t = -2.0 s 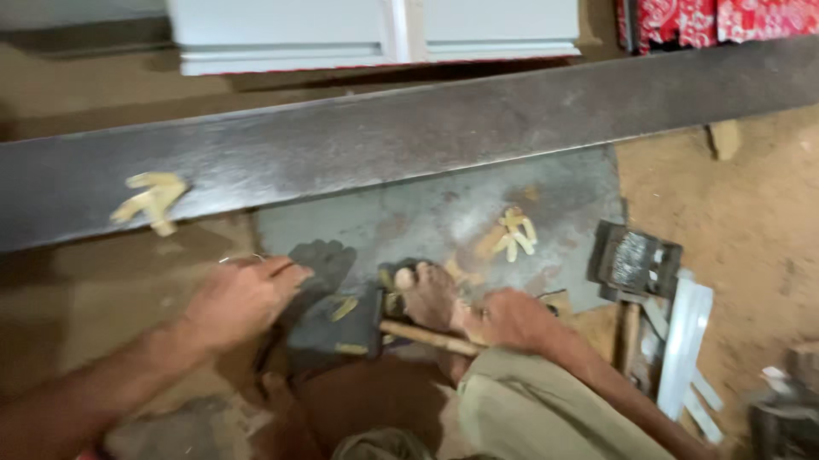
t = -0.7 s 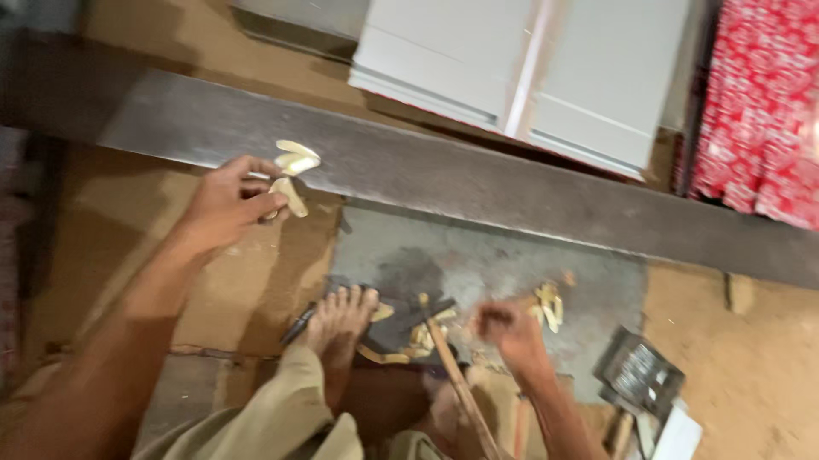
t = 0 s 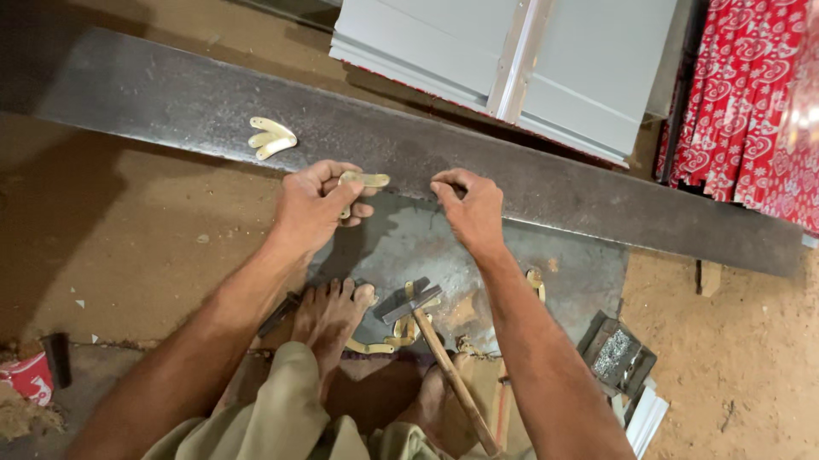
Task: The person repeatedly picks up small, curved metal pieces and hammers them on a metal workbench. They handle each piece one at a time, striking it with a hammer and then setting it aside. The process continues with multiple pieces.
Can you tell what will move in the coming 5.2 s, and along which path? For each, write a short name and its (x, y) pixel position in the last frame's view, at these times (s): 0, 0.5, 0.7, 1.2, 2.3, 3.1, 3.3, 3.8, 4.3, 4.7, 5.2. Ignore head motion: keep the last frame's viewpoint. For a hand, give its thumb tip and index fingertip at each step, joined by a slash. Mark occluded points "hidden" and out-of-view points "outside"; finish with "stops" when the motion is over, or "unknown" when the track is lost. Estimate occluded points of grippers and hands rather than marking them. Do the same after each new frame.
hammer with wooden handle: (439, 351) (439, 351) (439, 351) (439, 351) (439, 351) (443, 331) (466, 285) (473, 234) (455, 238) (447, 358) (447, 358)
curved brass hinged piece: (360, 183) (408, 225) (407, 292) hidden (386, 182) (389, 183) (390, 181) (394, 180) (394, 179) (382, 189) (376, 173)
left hand: (355, 183)/(360, 174) (401, 229)/(411, 228) (389, 298)/(398, 303) (419, 260)/(429, 249) (387, 181)/(378, 172) (389, 182)/(376, 179) (390, 180)/(377, 177) (394, 182)/(381, 178) (394, 180)/(379, 177) (381, 182)/(374, 183) (367, 190)/(366, 169)
right hand: (427, 180)/(430, 174) (422, 223)/(412, 246) (415, 307)/(415, 311) (456, 260)/(461, 293) (478, 339)/(472, 356) (456, 370)/(463, 367) (471, 332)/(485, 322) (476, 281)/(488, 282) (470, 296)/(481, 290) (521, 372)/(507, 347) outside

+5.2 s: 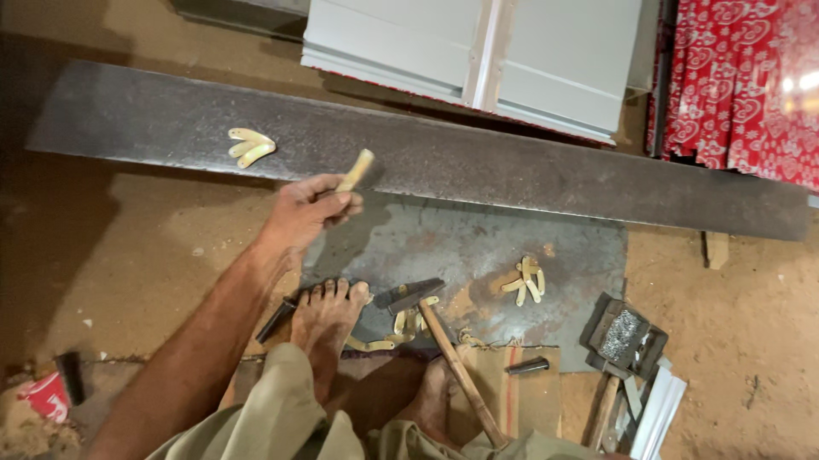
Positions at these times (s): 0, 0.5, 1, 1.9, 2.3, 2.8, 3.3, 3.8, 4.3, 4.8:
hammer with wooden handle: (447, 350) (447, 350) (447, 350) (447, 350) (447, 350) (447, 350) (445, 343) (445, 325) (437, 292) (400, 206)
curved brass hinged piece: (354, 174) (337, 177) (323, 177) (321, 180) (323, 175) (338, 178) (341, 178) (340, 180) (338, 185) (333, 186)
left hand: (347, 192)/(346, 172) (338, 179)/(338, 178) (311, 171)/(310, 175) (305, 176)/(303, 178) (306, 172)/(306, 174) (327, 172)/(322, 176) (338, 173)/(330, 178) (337, 176)/(329, 180) (337, 183)/(328, 187) (335, 183)/(329, 187)
right hand: outside (446, 296)/(436, 285) (399, 197)/(399, 195) (366, 169)/(368, 169) (350, 177)/(357, 172) (406, 177)/(409, 186) (440, 341)/(455, 334) (446, 337)/(456, 319) (437, 309)/(452, 303) (424, 232)/(435, 231)

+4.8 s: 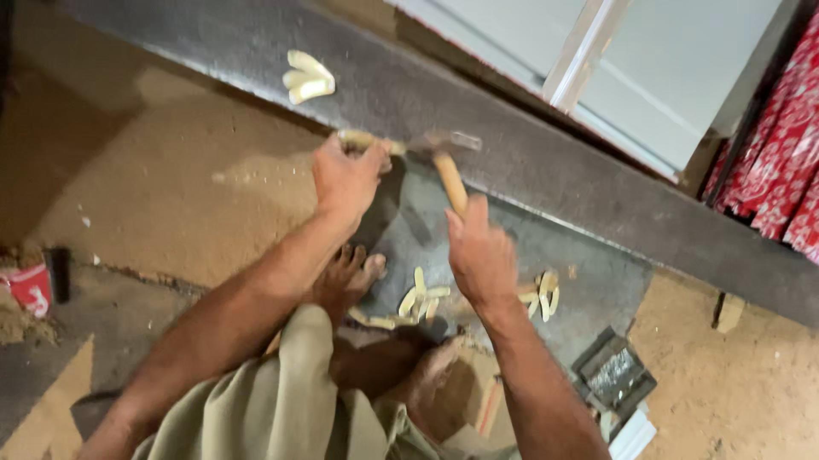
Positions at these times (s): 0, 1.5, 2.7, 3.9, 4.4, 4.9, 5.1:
hammer with wooden handle: (454, 189) (447, 363) (447, 363) (447, 363) (447, 363) (450, 347) (455, 314)
curved brass hinged piece: (372, 141) (542, 292) hidden hidden hidden hidden hidden
curved brass hinged piece: (305, 82) (313, 76) (410, 169) (411, 150) stops
left hand: (386, 142)/(376, 145) (297, 80)/(303, 54) (399, 174)/(407, 173) (402, 148)/(405, 146) (405, 149)/(406, 146) (406, 148)/(399, 145) (408, 148)/(395, 146)
right hand: (466, 222)/(476, 222) (543, 332)/(536, 330) (440, 170)/(433, 191) (483, 305)/(481, 306) (461, 345)/(468, 345) (462, 369)/(474, 369) (472, 344)/(470, 353)

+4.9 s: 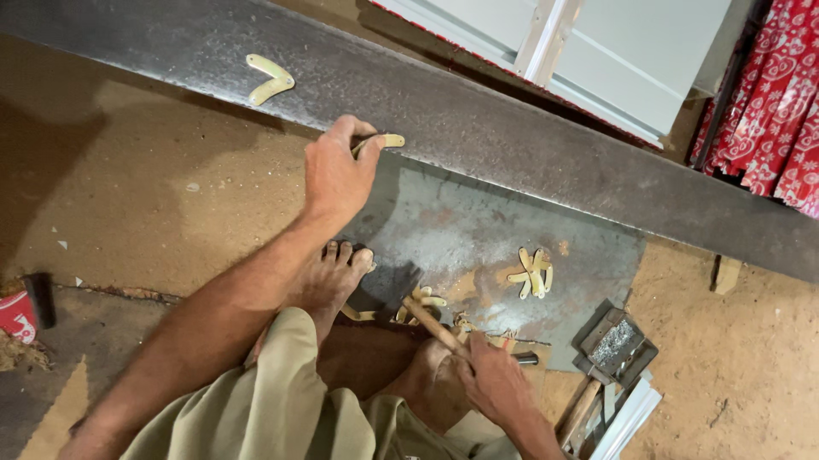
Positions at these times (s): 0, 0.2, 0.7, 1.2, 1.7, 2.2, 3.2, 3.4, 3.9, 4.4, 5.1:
hammer with wooden handle: (445, 336) (446, 303) (450, 192) (470, 189) (496, 203) (480, 198) (451, 183) (476, 187) (465, 225) (444, 342) (435, 339)
curved brass hinged piece: (381, 142) (383, 142) (385, 141) (385, 137) (383, 140) (382, 141) (385, 142) (384, 141) (372, 144) (372, 150) (342, 135)
left hand: (378, 139)/(370, 137) (379, 139)/(366, 138) (379, 138)/(369, 137) (375, 134)/(371, 136) (377, 138)/(373, 142) (377, 137)/(369, 141) (379, 139)/(364, 136) (381, 139)/(364, 138) (381, 155)/(359, 140) (368, 147)/(377, 143) (336, 131)/(327, 127)
right hand: (459, 357)/(473, 356) (465, 331)/(465, 341) (460, 241)/(472, 245) (474, 240)/(481, 252) (493, 249)/(504, 262) (481, 246)/(493, 256) (460, 236)/(474, 244) (477, 229)/(480, 255) (460, 260)/(462, 283) (434, 316)/(421, 319) (408, 135)/(406, 132)

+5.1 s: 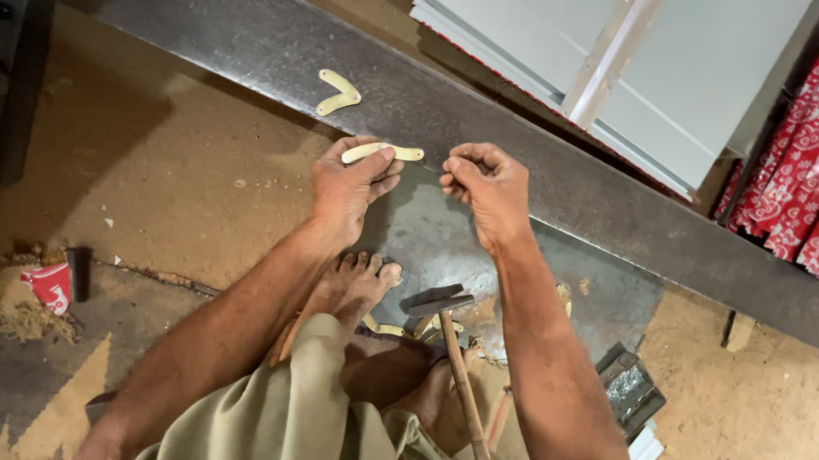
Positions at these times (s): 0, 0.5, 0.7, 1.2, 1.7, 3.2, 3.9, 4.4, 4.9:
hammer with wooden handle: (457, 362) (457, 362) (457, 362) (459, 363) (473, 311) (466, 376) stops
curved brass hinged piece: (383, 151) (388, 151) (395, 155) (393, 157) (395, 157) (566, 314) hidden hidden hidden
curved brass hinged piece: (343, 92) (343, 92) (343, 92) (343, 92) (343, 92) (342, 106) (381, 146) (397, 154) (432, 271)
left hand: (388, 149)/(378, 144) (392, 147)/(384, 145) (402, 152)/(391, 150) (405, 154)/(392, 150) (405, 153)/(393, 153) (337, 115)/(355, 90) (385, 156)/(392, 129) (396, 157)/(404, 139) (421, 281)/(435, 286)
right hand: (455, 161)/(453, 158) (448, 159)/(448, 152) (485, 204)/(482, 204) (454, 349)/(467, 342) (466, 322)/(477, 323) (574, 328)/(571, 326) (502, 217)/(502, 215) (464, 155)/(461, 147) (449, 288)/(463, 308)

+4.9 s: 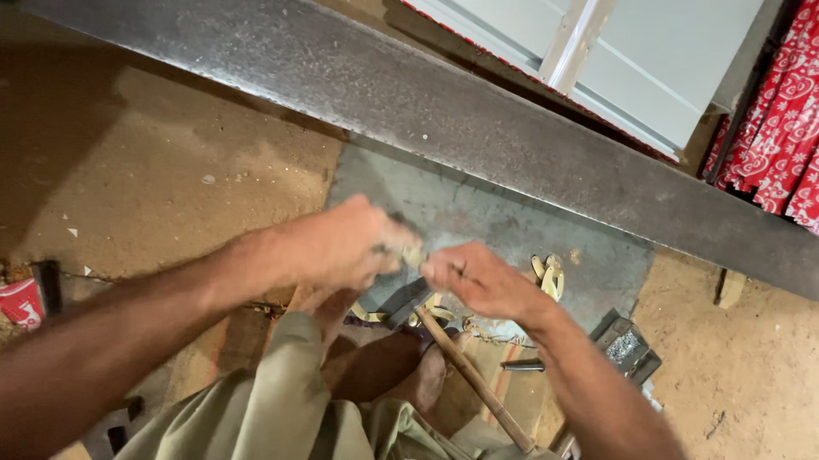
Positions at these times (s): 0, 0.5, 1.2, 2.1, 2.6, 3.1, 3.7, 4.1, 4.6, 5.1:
hammer with wooden handle: (459, 360) (459, 360) (459, 360) (459, 360) (454, 311) (471, 183) (476, 177) (471, 182) (480, 186) (469, 177)
curved brass hinged piece: (411, 254) (408, 211) (404, 153) (404, 138) stops
left hand: (400, 266)/(416, 269) (396, 220)/(410, 196) (391, 159)/(397, 165) (393, 138)/(392, 150) (396, 143)/(392, 157) (399, 144)/(393, 160) stops
right hand: (431, 270)/(448, 290) (432, 215)/(430, 233) (446, 187)/(439, 208) (485, 289)/(487, 309) (467, 340)/(478, 335) (472, 228)/(487, 229) (477, 219)/(490, 223) (471, 220)/(489, 221) (483, 218)/(482, 234) (468, 210)/(480, 209)

